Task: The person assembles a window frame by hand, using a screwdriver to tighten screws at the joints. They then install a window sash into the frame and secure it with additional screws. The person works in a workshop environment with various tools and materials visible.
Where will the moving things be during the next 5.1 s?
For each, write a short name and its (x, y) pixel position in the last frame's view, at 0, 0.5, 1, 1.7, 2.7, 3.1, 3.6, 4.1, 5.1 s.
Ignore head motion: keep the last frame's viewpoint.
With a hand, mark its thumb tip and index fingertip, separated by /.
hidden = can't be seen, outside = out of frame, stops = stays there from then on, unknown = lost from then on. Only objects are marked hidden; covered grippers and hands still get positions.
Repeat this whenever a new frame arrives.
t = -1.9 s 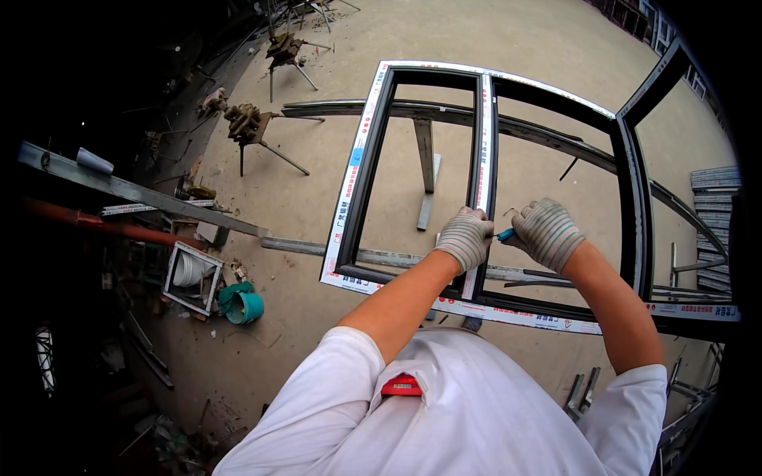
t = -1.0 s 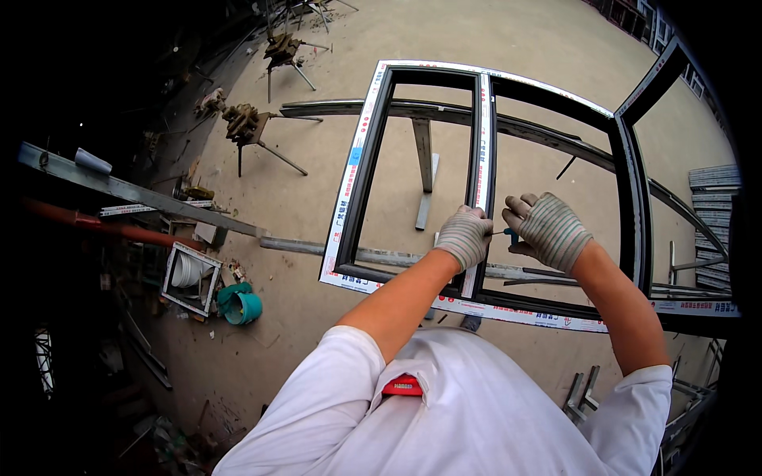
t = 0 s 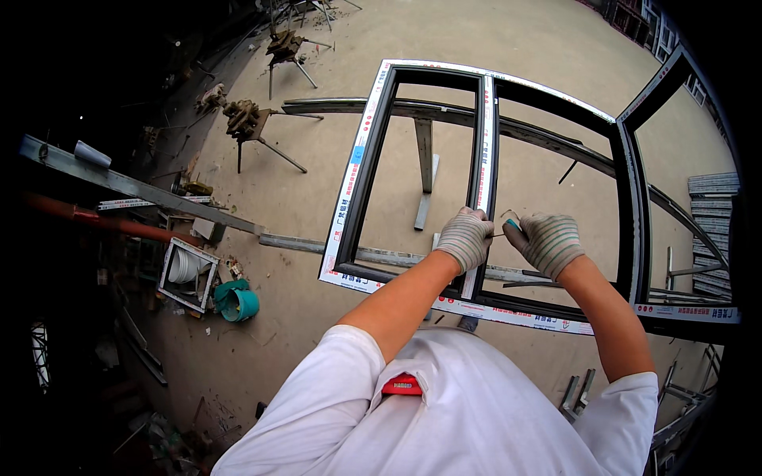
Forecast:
right hand: (509, 226)/(532, 237) (517, 213)/(516, 241) (531, 239)/(511, 216) (521, 241)/(525, 229) (508, 219)/(522, 227) (505, 227)/(527, 228) (513, 211)/(521, 229) (512, 229)/(521, 213) (502, 232)/(512, 231)

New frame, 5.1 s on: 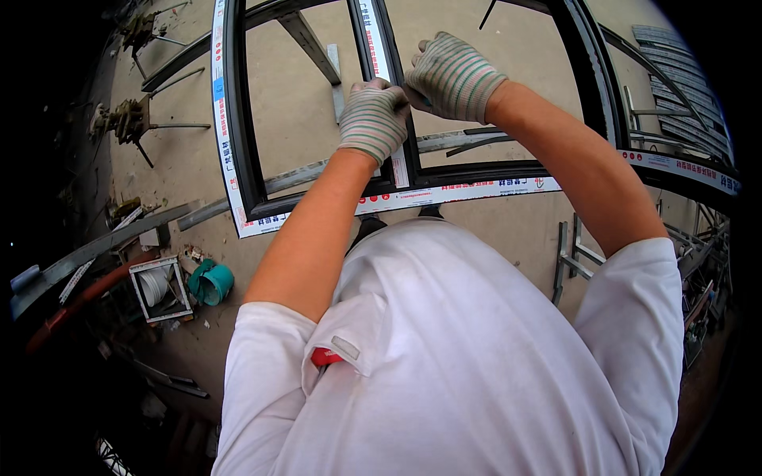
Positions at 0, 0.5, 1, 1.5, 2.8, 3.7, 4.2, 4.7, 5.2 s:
teal T-handle hex screwdriver: (407, 86) hidden hidden hidden (493, 150) (502, 156) (504, 159) (509, 50) outside
left hand: (402, 107)/(402, 102) (402, 106)/(399, 99) (401, 106)/(403, 101) (397, 105)/(396, 97) (400, 118)/(400, 109) outside outside outside outside
right hand: (418, 94)/(431, 89) (414, 87)/(429, 88) (412, 93)/(424, 87) (420, 96)/(425, 90) (486, 148)/(495, 148) (498, 152)/(503, 151) (498, 157)/(504, 150) (492, 40)/(504, 33) outside

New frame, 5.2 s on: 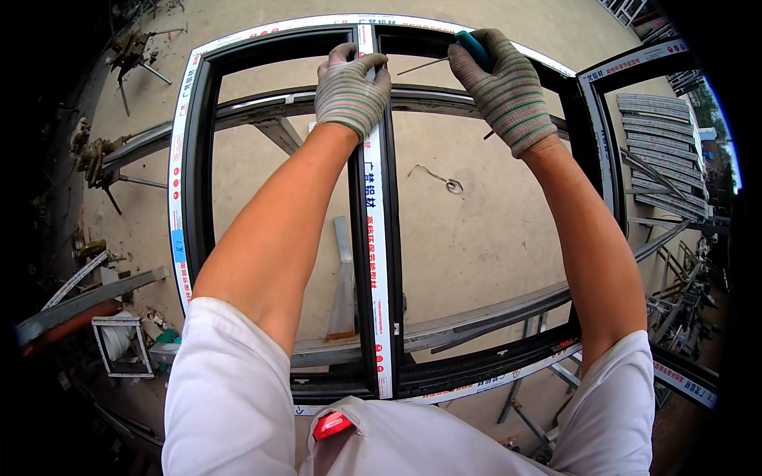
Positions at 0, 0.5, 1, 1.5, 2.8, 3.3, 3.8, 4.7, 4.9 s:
teal T-handle hex screwdriver: (467, 49) (431, 31) (426, 30) (416, 31) (403, 35) (412, 40) (405, 40) (419, 40) (417, 31)
right hand: (445, 53)/(463, 46) (412, 36)/(431, 27) (416, 34)/(430, 31) (409, 39)/(415, 32) (406, 29)/(410, 32) (404, 17)/(398, 20) (405, 13)/(413, 30) (419, 13)/outside (421, 41)/(424, 8)

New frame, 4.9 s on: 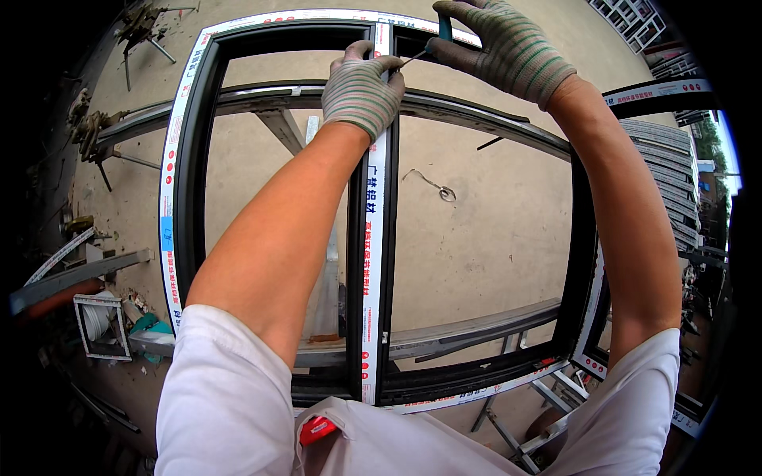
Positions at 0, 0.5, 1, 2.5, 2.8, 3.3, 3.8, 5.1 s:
right hand: (443, 49)/(450, 15) (423, 16)/(454, 56) (462, 39)/(436, 10) (442, 58)/(472, 49) (415, 25)/(453, 65) (466, 58)/(435, 24) (416, 20)/(449, 52) (413, 25)/(444, 58)

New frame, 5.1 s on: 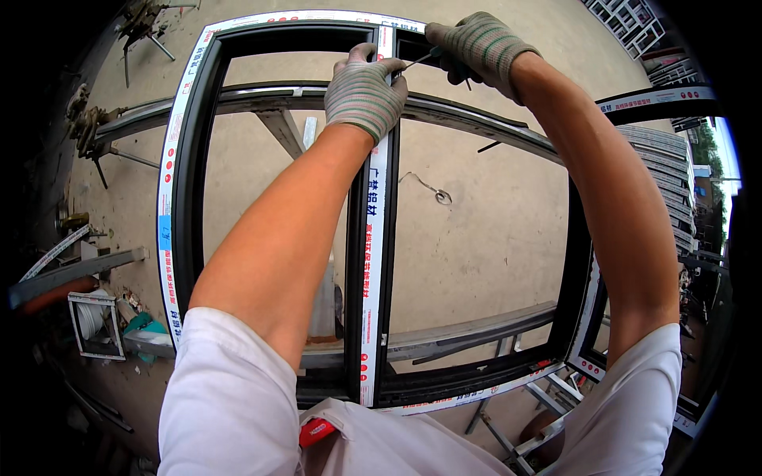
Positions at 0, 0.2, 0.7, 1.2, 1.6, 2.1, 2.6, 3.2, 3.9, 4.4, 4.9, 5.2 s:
teal T-handle hex screwdriver: (438, 54) (436, 47) (427, 54) (436, 55) (439, 63) (433, 56) (424, 43) (427, 40) (432, 49) (440, 45) (453, 42) (494, 53)
left hand: (401, 79)/(397, 67) (402, 78)/(398, 67) (401, 79)/(398, 66) (401, 79)/(397, 67) (397, 80)/(398, 65) (398, 80)/(388, 53) (398, 85)/(356, 57) (401, 85)/(357, 67) (394, 136)/(355, 119) (398, 135)/(359, 119) (402, 133)/(359, 121) (395, 128)/(353, 118)
right hand: (417, 30)/(446, 63) (425, 24)/(456, 44) (463, 51)/(432, 35) (438, 62)/(453, 55) (444, 60)/(458, 62) (426, 49)/(447, 53) (421, 50)/(444, 54) (421, 47)/(436, 53) (423, 52)/(442, 59) (427, 51)/(446, 56) (449, 50)/(470, 51) (452, 48)/(472, 58)

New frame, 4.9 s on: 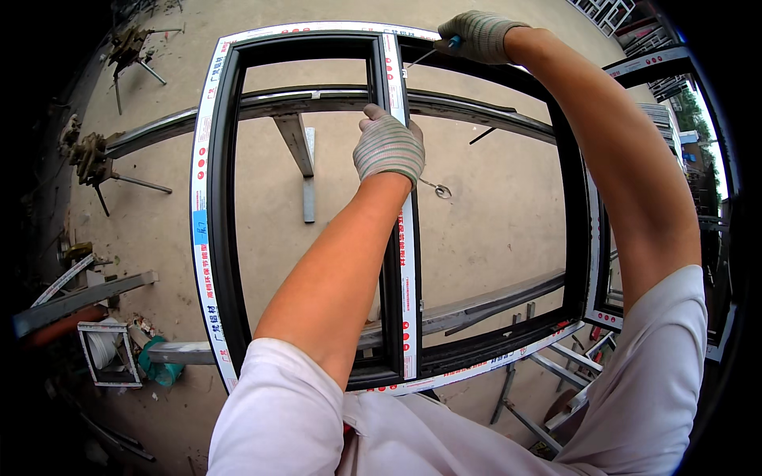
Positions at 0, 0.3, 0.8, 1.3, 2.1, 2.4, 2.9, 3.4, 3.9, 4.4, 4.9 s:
teal T-handle hex screwdriver: (450, 44) (486, 51) (524, 287) (499, 372) (329, 384) (321, 355) (303, 343) (315, 348) (318, 345) (325, 356) (348, 375)
black hinged window sash with handle: (664, 198) (664, 198) (664, 198) (664, 198) (664, 198) (652, 211) (649, 199) (650, 198) (650, 209) (589, 179) (495, 187)
left hand: (414, 125)/(375, 118) (408, 121)/(369, 115) (408, 165)/(362, 143) (488, 384)/(478, 339) (301, 389)/(321, 378) (294, 354)/(304, 349) (282, 329)/(286, 325) (294, 340)/(288, 331) (294, 340)/(289, 333) (303, 346)/(301, 344) (328, 360)/(323, 356)
right hand: (447, 51)/(464, 50) (453, 49)/(468, 56) (514, 268)/(498, 284) (498, 375)/(485, 367) (662, 391)/(672, 374) (701, 360)/(704, 325) (712, 348)/(714, 308) (711, 359)/(714, 309) (711, 371)/(715, 320) (652, 416)/(658, 347) (436, 359)/(458, 323)

